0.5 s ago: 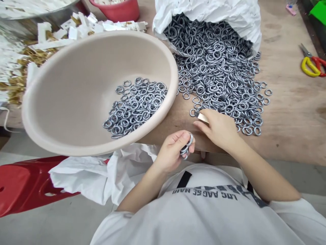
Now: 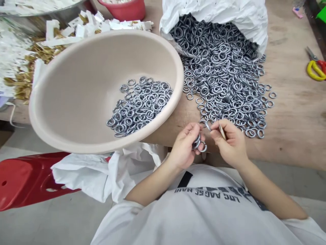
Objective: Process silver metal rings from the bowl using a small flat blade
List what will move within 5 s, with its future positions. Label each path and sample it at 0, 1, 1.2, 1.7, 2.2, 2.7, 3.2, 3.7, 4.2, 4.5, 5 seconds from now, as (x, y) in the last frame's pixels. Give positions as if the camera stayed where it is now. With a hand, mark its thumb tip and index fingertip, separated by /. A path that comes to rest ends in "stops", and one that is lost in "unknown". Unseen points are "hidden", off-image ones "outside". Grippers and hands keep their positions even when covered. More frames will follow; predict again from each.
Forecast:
small flat blade with white handle: (222, 131) (217, 141) (215, 141) (205, 131) (222, 127) (224, 133) (219, 139) (216, 140) (209, 128) (206, 123) (227, 125)
bunch of silver metal rings: (199, 144) (208, 145) (207, 146) (183, 136) (192, 141) (208, 145) (210, 146) (209, 147) (211, 158) (187, 139) (202, 139)
silver metal ring: (205, 126) (211, 133) (210, 134) hidden hidden hidden hidden hidden hidden hidden hidden
silver metal ring: hidden (204, 127) (204, 127) (201, 127) (210, 133) (217, 128) (217, 132) (215, 134) (222, 150) hidden hidden
silver metal ring: hidden (224, 127) (224, 127) (224, 127) (224, 127) (224, 127) (224, 127) (224, 127) (224, 127) (220, 129) (214, 131)
left hand: (200, 125)/(201, 131) (213, 126)/(211, 137) (213, 126)/(210, 137) (186, 119)/(190, 124) (196, 123)/(195, 133) (217, 129)/(213, 139) (216, 129)/(213, 139) (216, 131)/(211, 139) (219, 139)/(213, 151) (192, 127)/(193, 126) (214, 130)/(210, 134)
right hand: (211, 130)/(210, 129) (214, 144)/(220, 147) (210, 146)/(219, 150) (202, 135)/(203, 127) (212, 126)/(209, 129) (214, 138)/(213, 128) (219, 141)/(220, 143) (214, 143)/(220, 147) (222, 128)/(223, 135) (206, 126)/(207, 124) (216, 124)/(216, 130)

